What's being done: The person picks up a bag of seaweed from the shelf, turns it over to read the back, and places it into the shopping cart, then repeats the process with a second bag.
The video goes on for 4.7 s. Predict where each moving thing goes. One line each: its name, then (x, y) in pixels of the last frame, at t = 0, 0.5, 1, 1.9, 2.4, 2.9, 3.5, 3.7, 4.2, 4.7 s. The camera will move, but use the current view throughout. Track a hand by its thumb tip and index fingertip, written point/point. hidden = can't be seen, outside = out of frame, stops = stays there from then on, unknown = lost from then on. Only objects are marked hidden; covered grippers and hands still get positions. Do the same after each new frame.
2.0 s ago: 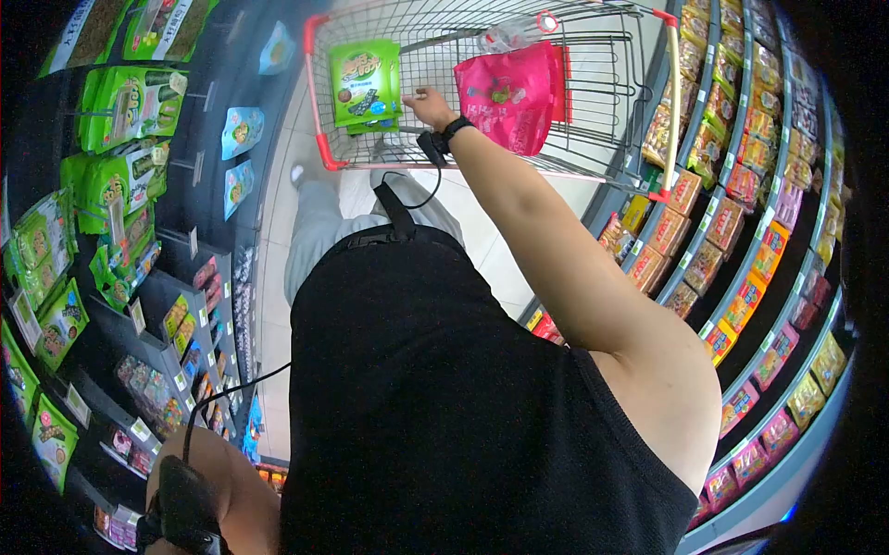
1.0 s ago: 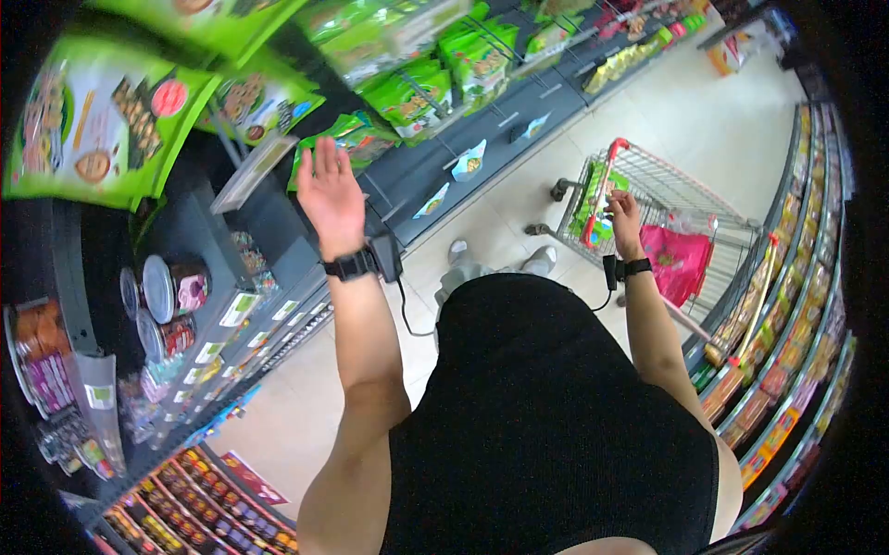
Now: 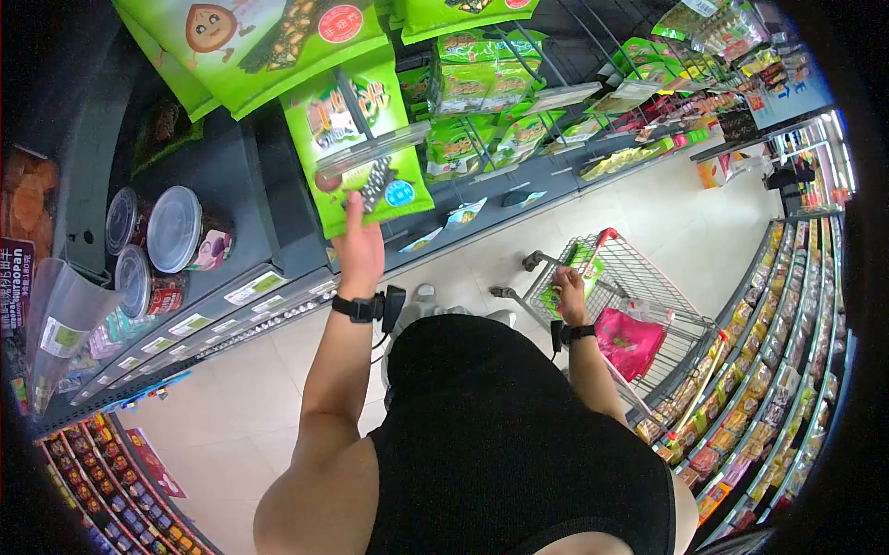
green seaweed bag: (354, 143) (361, 194) (399, 231) (575, 251) (621, 255) (655, 266) (674, 279) (675, 284) (675, 291) (669, 304)
left hand: (354, 198)/(345, 178) (376, 258)/(367, 243) (390, 293)/(380, 278) (517, 267)/(514, 258) (595, 283)/(592, 274) (641, 299)/(637, 288) (665, 318)/(661, 308) (670, 326)/(663, 313) (669, 329)/(666, 322) (652, 310)/(649, 300)
right hand: (560, 272)/(558, 272) (529, 246)/(526, 243) (522, 257)/(520, 255) (586, 284)/(585, 258) (630, 287)/(626, 257) (661, 295)/(655, 266) (675, 303)/(673, 277) (676, 307)/(673, 282) (677, 313)/(676, 290) (690, 322)/(675, 310)

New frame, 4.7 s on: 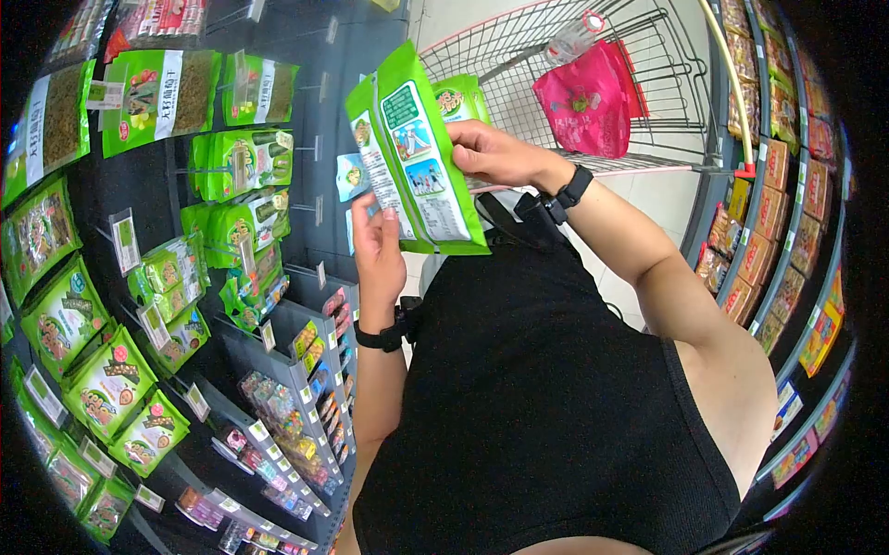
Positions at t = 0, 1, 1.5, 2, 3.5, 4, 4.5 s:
green seaweed bag: (411, 160) (502, 114) (447, 116) stops
green seaweed bag: (182, 341) (182, 341) (182, 341) (182, 341) (189, 347) (215, 381) (240, 362)
left hand: (391, 211)/(386, 192) (429, 247)/(421, 230) (420, 261)/(409, 247) (287, 294)/(284, 287) (184, 367)/(182, 367) (225, 396)/(221, 396) (266, 380)/(243, 379)
right hand: (450, 159)/(419, 164) (510, 111)/(516, 98) (449, 136)/(458, 133) (489, 133)/(491, 139) (287, 320)/(285, 322) (280, 333)/(279, 333) (260, 383)/(244, 363)

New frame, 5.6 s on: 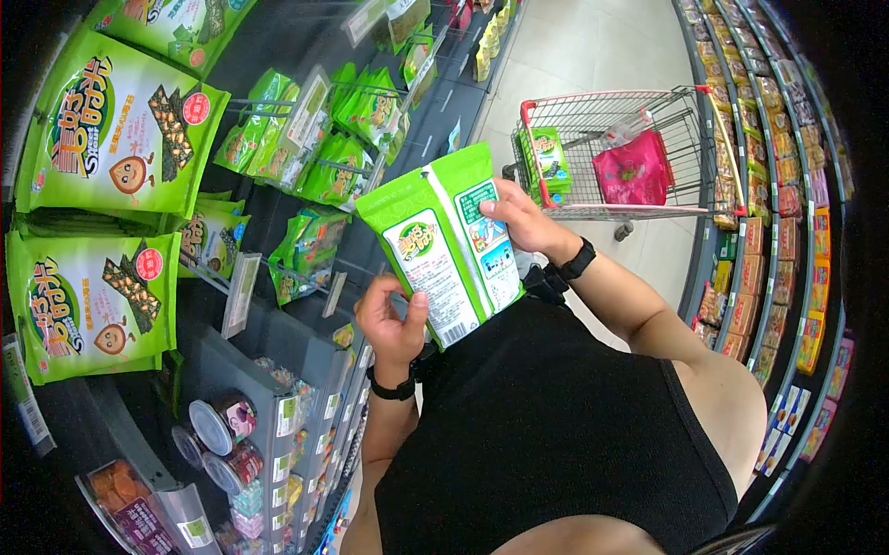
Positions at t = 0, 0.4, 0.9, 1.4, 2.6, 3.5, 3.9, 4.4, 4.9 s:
green seaweed bag: (444, 246) (437, 240) (481, 175) (532, 141) (555, 151) stops
green seaweed bag: (214, 237) (214, 237) (214, 237) (214, 237) (214, 237) (214, 237) (214, 237) (214, 237) (224, 257)
left hand: (421, 290)/(409, 290) (417, 287)/(405, 286) (522, 238)/(462, 191) (547, 174)/(543, 168) (578, 154)/(578, 156) (530, 189)/(528, 190) (330, 244)/(329, 242) (231, 281)/(241, 266) (224, 284)/(233, 266)
right hand: (479, 207)/(455, 193) (467, 201)/(444, 190) (516, 152)/(479, 153) (562, 153)/(557, 134) (579, 156)/(578, 156) (563, 156)/(560, 155) (564, 172)/(562, 174) (589, 189)/(587, 189) (566, 233)/(565, 234)

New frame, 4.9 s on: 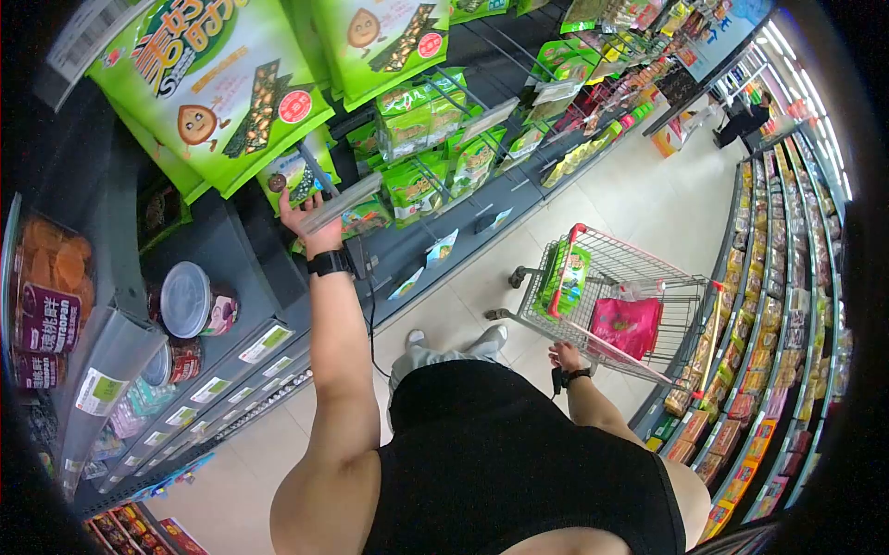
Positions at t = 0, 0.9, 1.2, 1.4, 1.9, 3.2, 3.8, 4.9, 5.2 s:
green seaweed bag: (299, 169) (329, 222) (341, 241) (349, 249) (453, 258) (523, 276) (527, 278) (525, 287) (532, 285)
left hand: (283, 190)/(296, 184) (347, 274)/(342, 264) (359, 296)/(354, 281) (366, 307)/(361, 290) (424, 299)/(428, 269) (491, 285)/(489, 282) (491, 286)/(488, 284) (491, 292)/(480, 294) (500, 294)/(491, 292)
right hand: (556, 341)/(554, 342) (515, 321)/(512, 324) (508, 320)/(506, 322) (511, 322)/(508, 324) (494, 296)/(486, 295) (533, 307)/(523, 277) (537, 310)/(528, 280) (549, 313)/(542, 306) (552, 312)/(547, 308)

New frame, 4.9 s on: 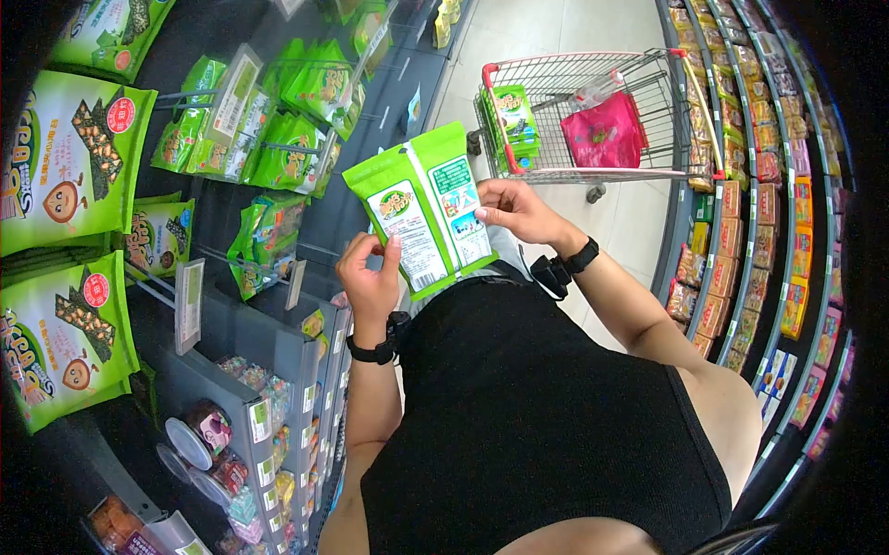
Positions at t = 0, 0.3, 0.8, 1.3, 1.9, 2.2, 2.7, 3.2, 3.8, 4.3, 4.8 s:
green seaweed bag: (424, 211) (432, 202) (473, 166) (512, 129) (548, 95) (562, 90) (576, 77) (577, 75) (556, 97) (531, 106) (510, 125)
left hand: (395, 238)/(389, 245) (408, 232)/(400, 234) (450, 189)/(439, 196) (499, 148)/(487, 156) (548, 115)/(537, 123) (566, 108)/(557, 116) (577, 91)/(568, 97) (554, 86)/(534, 73) (579, 117)/(553, 96) (562, 142)/(540, 126) (544, 177)/(526, 168)
right hand: (479, 213)/(467, 208) (483, 207)/(477, 204) (518, 173)/(510, 171) (551, 138)/(538, 134) (578, 104)/(566, 104) (589, 99)/(575, 97) (601, 89)/(587, 87) (611, 84)/(594, 78) (561, 94)/(547, 85) (527, 110)/(546, 102) (521, 130)/(533, 127)

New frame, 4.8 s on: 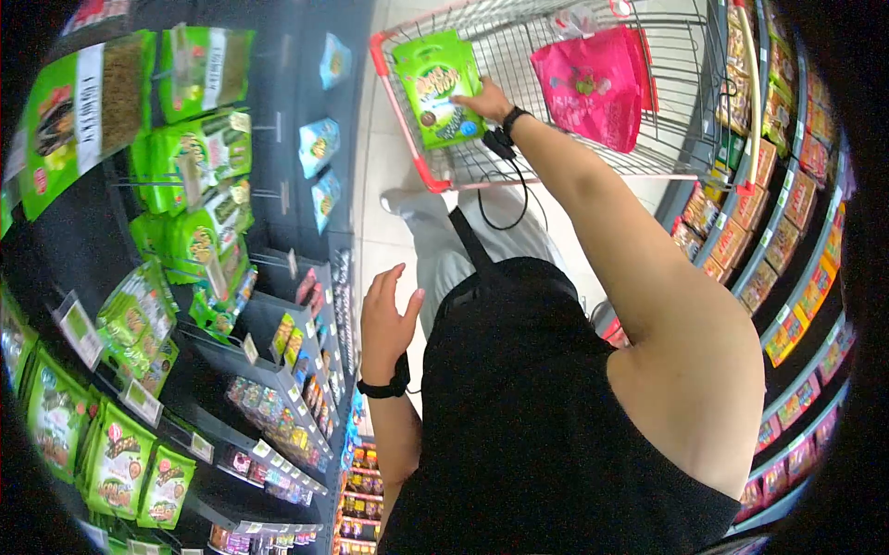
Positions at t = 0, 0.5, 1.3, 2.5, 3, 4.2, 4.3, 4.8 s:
green seaweed bag: (440, 90) (440, 86) (438, 88) (434, 97) (432, 92) (433, 97) (445, 88) (434, 112)
left hand: (419, 291)/(402, 269) (420, 269)/(409, 250) (417, 259)/(408, 244) (436, 248)/(431, 234) (442, 240)/(436, 224) (263, 333)/(256, 325) (241, 350)/(233, 343) (200, 381)/(194, 372)
right hand: (455, 102)/(479, 83) (474, 50)/(471, 64) (466, 55)/(446, 67) (461, 72)/(456, 72) (464, 71)/(463, 73) (455, 139)/(464, 126) (468, 134)/(480, 122) (455, 162)/(466, 150)

